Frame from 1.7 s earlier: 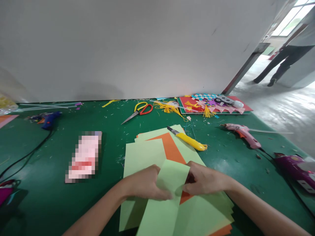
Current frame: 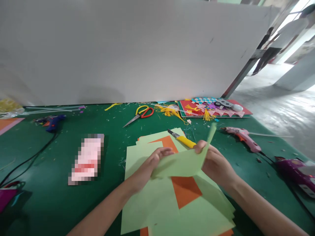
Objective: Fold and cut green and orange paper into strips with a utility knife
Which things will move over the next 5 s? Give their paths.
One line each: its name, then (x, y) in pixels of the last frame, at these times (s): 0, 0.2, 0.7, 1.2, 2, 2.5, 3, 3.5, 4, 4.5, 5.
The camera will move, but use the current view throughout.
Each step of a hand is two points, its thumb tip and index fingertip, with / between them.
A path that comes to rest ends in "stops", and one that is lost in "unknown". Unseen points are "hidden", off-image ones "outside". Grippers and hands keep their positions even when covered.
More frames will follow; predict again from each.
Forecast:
narrow light green paper strip: (185, 163) (204, 177) (185, 211) (175, 200) (177, 203) (177, 203) (176, 203) (174, 201) stops
left hand: (160, 152)/(173, 152) (158, 147)/(159, 139) (177, 176)/(175, 155) (173, 167)/(161, 176) (173, 167)/(159, 175) (174, 167)/(159, 177) (174, 170)/(162, 178) (172, 166)/(157, 174) (172, 165)/(154, 174) (172, 167)/(155, 173) (173, 167)/(158, 176)
right hand: (201, 151)/(198, 153) (209, 145)/(201, 159) (177, 184)/(185, 186) (177, 163)/(177, 169) (176, 163)/(181, 170) (176, 164)/(181, 171) (175, 163)/(183, 171) (179, 178)/(179, 179) (180, 176)/(190, 181) (179, 168)/(191, 180) (181, 169)/(191, 182)

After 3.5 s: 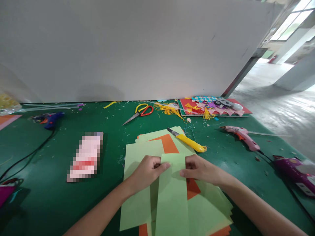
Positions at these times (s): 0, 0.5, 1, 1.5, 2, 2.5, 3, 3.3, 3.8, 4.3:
narrow light green paper strip: (173, 198) (172, 199) (172, 198) (172, 199) (172, 200) (172, 200) (171, 192) (172, 190) (171, 190) (169, 180)
left hand: (171, 163)/(156, 171) (171, 163)/(153, 171) (171, 165)/(154, 171) (172, 165)/(157, 173) (173, 168)/(157, 174) (173, 170)/(159, 177) (173, 168)/(158, 175) (173, 167)/(158, 174) (175, 170)/(159, 177) (170, 163)/(156, 172)
right hand: (178, 175)/(178, 177) (179, 174)/(189, 178) (178, 166)/(190, 178) (180, 167)/(190, 179) (180, 160)/(192, 173) (178, 163)/(190, 172) (180, 157)/(191, 169) (178, 162)/(184, 171) (176, 167)/(174, 165) (176, 160)/(184, 178)

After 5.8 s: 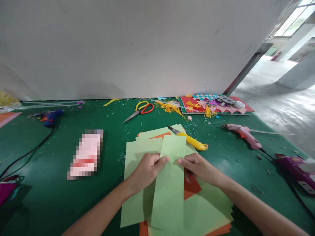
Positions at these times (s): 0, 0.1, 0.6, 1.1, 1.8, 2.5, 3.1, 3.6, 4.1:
narrow light green paper strip: (171, 176) (170, 176) (170, 174) (169, 171) (169, 168) (174, 159) (191, 166) (174, 153) (169, 170)
left hand: (170, 158)/(156, 168) (170, 157)/(155, 167) (168, 155)/(155, 166) (166, 153)/(153, 164) (165, 152)/(150, 163) (173, 162)/(162, 173) (178, 171)/(180, 165) (169, 153)/(169, 153) (161, 153)/(176, 152)
right hand: (177, 160)/(188, 179) (176, 163)/(187, 182) (175, 165)/(186, 187) (174, 167)/(187, 189) (174, 169)/(188, 188) (178, 159)/(184, 171) (183, 160)/(178, 156) (183, 149)/(186, 163) (177, 165)/(188, 176)

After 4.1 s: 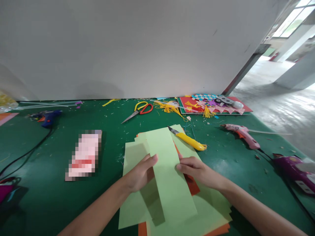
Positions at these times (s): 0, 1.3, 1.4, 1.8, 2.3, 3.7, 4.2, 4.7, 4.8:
narrow light green paper strip: (168, 170) (166, 185) (167, 189) (168, 174) (163, 200) (167, 196) stops
left hand: (160, 154)/(174, 153) (171, 166)/(188, 178) (175, 174)/(191, 182) (170, 157)/(175, 157) (179, 176)/(190, 182) (174, 163)/(172, 172) (174, 167)/(173, 178) (174, 161)/(165, 173) (173, 162)/(162, 173)
right hand: (175, 165)/(187, 177) (182, 157)/(182, 168) (179, 162)/(184, 176) (192, 146)/(185, 163) (178, 168)/(180, 171) (179, 159)/(176, 146) (174, 175)/(166, 155) (179, 156)/(184, 167) (178, 157)/(186, 169)

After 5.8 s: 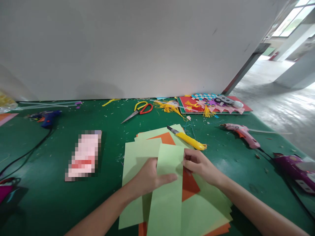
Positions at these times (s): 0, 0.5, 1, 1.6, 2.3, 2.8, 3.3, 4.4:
narrow light green paper strip: (167, 188) (166, 189) (161, 191) (167, 183) (181, 204) (171, 184) (152, 159) (170, 176)
left hand: (180, 175)/(178, 162) (179, 183)/(180, 160) (176, 188)/(178, 173) (177, 169)/(176, 158) (172, 165)/(169, 172) (157, 148)/(156, 153) (135, 129)/(135, 131) (149, 137)/(152, 134)
right hand: (181, 163)/(185, 167) (183, 163)/(186, 166) (191, 155)/(192, 156) (181, 157)/(184, 160) (184, 178)/(184, 178) (185, 180)/(186, 179) (188, 175)/(191, 175) (170, 168)/(182, 175)

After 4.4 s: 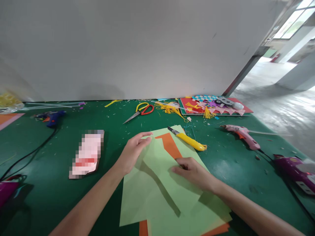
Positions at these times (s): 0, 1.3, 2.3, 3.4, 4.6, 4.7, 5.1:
narrow light green paper strip: (170, 174) (183, 174) (167, 161) (171, 164) (177, 164) (177, 164) (181, 165)
wide light green paper sheet: (146, 176) (146, 176) (146, 176) (146, 176) (150, 180) (149, 179) (145, 157)
left hand: (150, 137)/(153, 134) (175, 170)/(174, 159) (160, 145)/(163, 149) (163, 152)/(163, 142) (150, 146)/(149, 140) (149, 144)/(148, 145) (134, 129)/(134, 130)
right hand: (170, 167)/(182, 174) (182, 159)/(185, 157) (177, 158)/(174, 165) (177, 159)/(174, 141) (178, 160)/(169, 147) (178, 159)/(170, 147) (179, 157)/(172, 148)

